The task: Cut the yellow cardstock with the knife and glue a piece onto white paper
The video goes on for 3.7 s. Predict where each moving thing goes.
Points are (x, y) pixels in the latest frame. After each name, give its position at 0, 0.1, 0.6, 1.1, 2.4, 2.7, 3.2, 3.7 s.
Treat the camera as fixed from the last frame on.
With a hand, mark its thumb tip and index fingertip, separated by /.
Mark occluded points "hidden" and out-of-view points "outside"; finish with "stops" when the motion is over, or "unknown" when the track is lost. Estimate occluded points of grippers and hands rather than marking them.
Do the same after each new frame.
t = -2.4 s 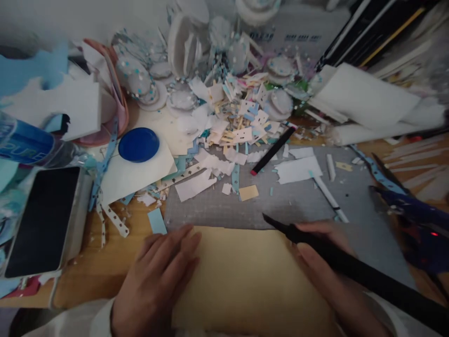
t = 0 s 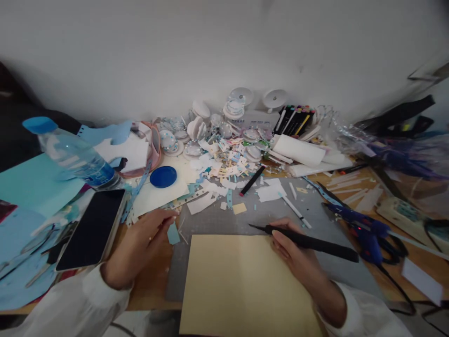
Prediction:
black craft knife: (307, 243) (307, 243) (309, 242) (305, 274) (288, 278) stops
yellow cardstock sheet: (246, 284) (246, 284) (246, 284) (251, 280) (258, 280) stops
left hand: (173, 223)/(179, 219) (172, 219)/(176, 216) (186, 279)/(198, 250) (212, 311)/(218, 263) (222, 315)/(224, 266) stops

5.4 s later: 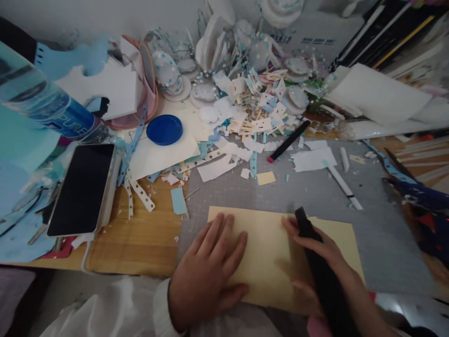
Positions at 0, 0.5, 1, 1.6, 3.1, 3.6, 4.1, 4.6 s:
black craft knife: (325, 276) (335, 235) (270, 207) (269, 207) (278, 205) stops
left hand: (247, 289)/(246, 235) (252, 288)/(244, 235) (252, 277)/(246, 236) stops
right hand: (295, 270)/(295, 241) (311, 240)/(304, 222) (240, 207)/(247, 203) (246, 207)/(247, 202) (247, 206)/(251, 204) stops

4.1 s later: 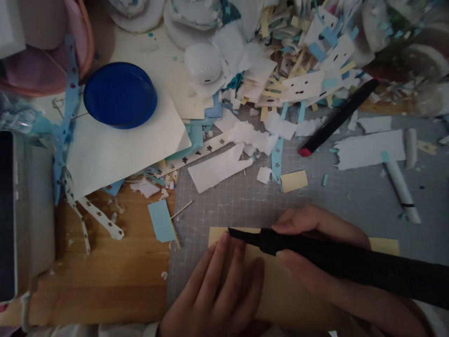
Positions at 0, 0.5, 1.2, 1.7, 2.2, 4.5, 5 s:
black craft knife: (340, 261) (341, 262) (345, 257) (385, 252) hidden (401, 297) (397, 293)
left hand: (266, 314)/(258, 263) (264, 308)/(258, 260) (269, 319)/(258, 262) (270, 324)/(259, 263) (262, 315)/(260, 260) (268, 328)/(262, 268) (270, 331)/(262, 267)
right hand: (276, 247)/(285, 243) (273, 245)/(284, 244) (278, 247)/(283, 242) (339, 238)/(334, 231) unknown

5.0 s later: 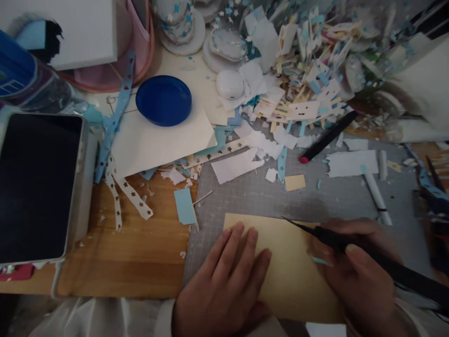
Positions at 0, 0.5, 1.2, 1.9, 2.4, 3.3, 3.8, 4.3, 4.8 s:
black craft knife: (372, 259) (379, 248) (330, 239) (357, 277) (371, 295) (372, 291) (381, 283) (394, 270) (323, 243)
left hand: (273, 308)/(267, 253) (272, 307)/(267, 251) (269, 297)/(265, 254) (268, 303)/(265, 252) (268, 296)/(267, 251) (269, 298)/(269, 253) (272, 308)/(268, 253) (271, 311)/(268, 254) (271, 299)/(265, 252)
right hand: (344, 241)/(336, 238) (364, 237)/(354, 237) (268, 226)/(277, 224) unknown

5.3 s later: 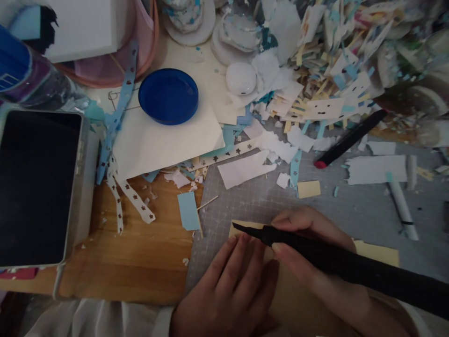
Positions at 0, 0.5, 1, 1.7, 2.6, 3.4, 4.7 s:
black craft knife: (340, 263) (352, 267) (365, 268) (401, 271) (433, 274) outside outside
left hand: (274, 307)/(273, 262) (276, 315)/(272, 261) (276, 316)/(274, 263) (279, 320)/(274, 262) (275, 318)/(276, 262) (272, 313)/(274, 263) (272, 310)/(274, 261)
right hand: (275, 236)/(285, 241) (276, 239)/(282, 242) (284, 240)/(290, 243) (306, 242)/(312, 246) (334, 243)/(340, 249) (372, 248)/(374, 252) (408, 254)/(408, 258)

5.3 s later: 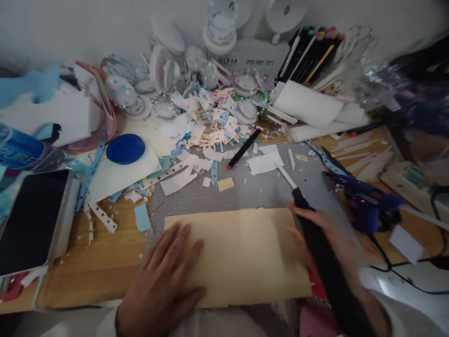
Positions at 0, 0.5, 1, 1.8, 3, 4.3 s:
black craft knife: (326, 262) (291, 277) (292, 276) (285, 266) (337, 280) (308, 251)
yellow cardstock sheet: (233, 256) (226, 269) (227, 266) (228, 266) (227, 269) (213, 292)
left hand: (199, 281)/(203, 244) (186, 236)/(193, 223) (178, 248)/(176, 247) unknown
right hand: (291, 225)/(291, 212) (272, 245)/(264, 229) (275, 246)/(266, 231) (276, 249)/(265, 233) (324, 265)/(289, 230) (283, 218)/(239, 215)

